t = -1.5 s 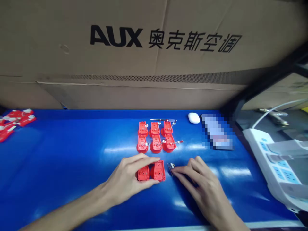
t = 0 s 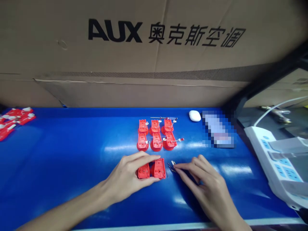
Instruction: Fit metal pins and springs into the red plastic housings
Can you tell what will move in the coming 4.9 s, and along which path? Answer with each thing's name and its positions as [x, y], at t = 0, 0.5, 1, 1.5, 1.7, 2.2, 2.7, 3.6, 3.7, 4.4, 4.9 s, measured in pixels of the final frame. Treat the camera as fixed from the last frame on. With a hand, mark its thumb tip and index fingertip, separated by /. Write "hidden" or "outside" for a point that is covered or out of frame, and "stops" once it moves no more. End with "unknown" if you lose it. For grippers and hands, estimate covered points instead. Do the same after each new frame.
red plastic housing: [143, 171] [144, 171] [144, 171] [144, 171] [144, 171] [143, 171] [143, 171] [144, 171] [144, 171] [122, 148] [129, 125]
red plastic housing: [159, 169] [160, 168] [160, 169] [160, 168] [160, 168] [160, 169] [160, 169] [161, 167] [160, 168] [144, 174] [128, 149]
left hand: [157, 180]/[161, 158] [157, 179]/[160, 157] [157, 180]/[161, 157] [157, 180]/[161, 158] [157, 180]/[161, 158] [157, 179]/[161, 157] [158, 179]/[161, 157] [155, 179]/[160, 154] [154, 181]/[159, 154] [127, 155]/[126, 140] [132, 132]/[129, 117]
right hand: [180, 171]/[175, 168] [177, 173]/[174, 172] [177, 176]/[175, 175] [176, 171]/[175, 168] [172, 170]/[172, 166] [172, 165]/[172, 164] [171, 165]/[173, 166] [163, 175]/[163, 160] [161, 177]/[161, 157] [145, 182]/[144, 161] [137, 160]/[130, 154]

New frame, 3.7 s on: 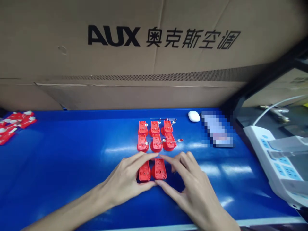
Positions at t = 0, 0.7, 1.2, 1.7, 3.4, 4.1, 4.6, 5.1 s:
red plastic housing: [144, 172] [122, 149] [128, 127] [129, 128] stops
red plastic housing: [160, 169] [144, 175] [128, 151] [129, 143] [132, 142] stops
red plastic housing: [143, 128] [143, 128] [143, 128] [143, 128] [142, 128] [140, 154] [139, 168] [147, 170]
red plastic housing: [142, 142] [142, 142] [142, 142] [142, 142] [144, 147] [152, 169] [154, 169] [163, 170]
white-tipped metal pin: [147, 144] [147, 144] [147, 144] [147, 144] [149, 149] [157, 177] [160, 177] [171, 176]
white-tipped metal pin: [146, 124] [146, 124] [146, 124] [146, 124] [146, 124] [143, 156] [143, 172] [151, 176]
left hand: [155, 181]/[159, 154] [127, 156]/[126, 142] [132, 133]/[129, 118] [130, 134]/[128, 120] [143, 130]/[144, 119] [139, 161]/[146, 144] [138, 176]/[145, 157] [148, 183]/[155, 157]
right hand: [161, 178]/[161, 157] [146, 183]/[144, 162] [138, 161]/[130, 156] [139, 154]/[131, 142] [154, 165]/[144, 152] [163, 200]/[158, 192] [158, 181]/[155, 160] [169, 180]/[161, 162]

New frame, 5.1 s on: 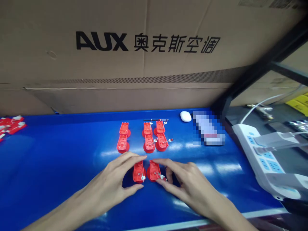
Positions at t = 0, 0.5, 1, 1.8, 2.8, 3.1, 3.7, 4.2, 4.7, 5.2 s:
white-tipped metal pin: [163, 177] [163, 177] [163, 175] [178, 159] [171, 162] [171, 163] hidden hidden hidden hidden
white-tipped metal pin: [143, 178] [142, 177] [143, 176] [142, 178] [143, 179] [143, 179] [142, 179] [162, 170] [179, 162] [176, 163]
left hand: [141, 185]/[147, 158] [146, 186]/[150, 153] [153, 183]/[154, 156] [151, 181]/[151, 154] [151, 182]/[151, 156] [151, 182]/[151, 156] [151, 181]/[152, 157] stops
right hand: [161, 181]/[153, 163] [160, 181]/[153, 162] [165, 182]/[160, 172] [182, 163]/[181, 158] [173, 162]/[175, 167] [175, 160]/[175, 168] [153, 186]/[151, 176] [165, 175]/[161, 170] [182, 167]/[181, 163] [180, 166]/[178, 163]

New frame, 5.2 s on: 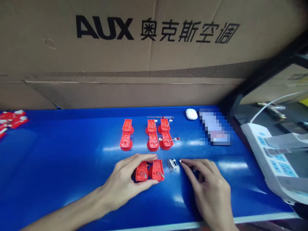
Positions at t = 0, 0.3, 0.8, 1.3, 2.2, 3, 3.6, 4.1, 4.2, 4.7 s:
white-tipped metal pin: [180, 161] [182, 164] [187, 171] [179, 163] [177, 164] [175, 163] hidden hidden hidden hidden
left hand: [155, 181]/[156, 157] [155, 181]/[156, 157] [155, 181]/[156, 157] [155, 181]/[156, 157] [154, 181]/[156, 157] [155, 180]/[157, 157] [154, 179]/[162, 163] [153, 178]/[159, 161] stops
right hand: [186, 165]/[183, 161] [189, 164]/[184, 163] [194, 178]/[193, 171] [185, 166]/[183, 166] [183, 168]/[181, 167] [168, 179]/[162, 176] [179, 177]/[171, 171] [174, 177]/[164, 168] [173, 176]/[164, 167] [172, 178]/[165, 169]

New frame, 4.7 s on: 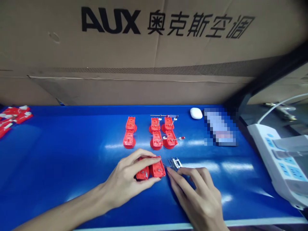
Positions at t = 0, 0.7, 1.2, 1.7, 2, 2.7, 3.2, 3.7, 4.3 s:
left hand: [156, 178]/[163, 161] [156, 177]/[162, 160] [156, 177]/[162, 159] [157, 178]/[161, 158] [157, 178]/[161, 158] [154, 178]/[161, 158] [154, 178]/[161, 158] [153, 177]/[153, 147] [151, 181]/[157, 166]
right hand: [176, 178]/[169, 169] [176, 174]/[170, 166] [164, 173]/[159, 170] [186, 166]/[183, 162] [182, 168]/[176, 164] [162, 178]/[158, 171] [156, 179]/[149, 175] [156, 177]/[147, 173] [161, 182]/[158, 182]

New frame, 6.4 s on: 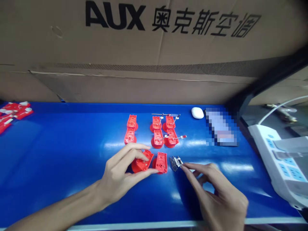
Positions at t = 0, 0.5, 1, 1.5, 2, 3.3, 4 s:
red plastic housing: [142, 162] [141, 161] [142, 161] [142, 162] [145, 166] [146, 165] [144, 155]
left hand: [154, 171]/[147, 163] [154, 172]/[144, 164] [155, 172]/[149, 156] [149, 174]/[152, 151] [143, 172]/[153, 152] [146, 173]/[152, 151] [144, 159]/[150, 148]
right hand: [187, 172]/[185, 165] [184, 173]/[179, 168] [183, 174]/[180, 171] [185, 173]/[183, 168] [150, 170]/[146, 171] [185, 168]/[182, 163] [167, 173]/[165, 163]

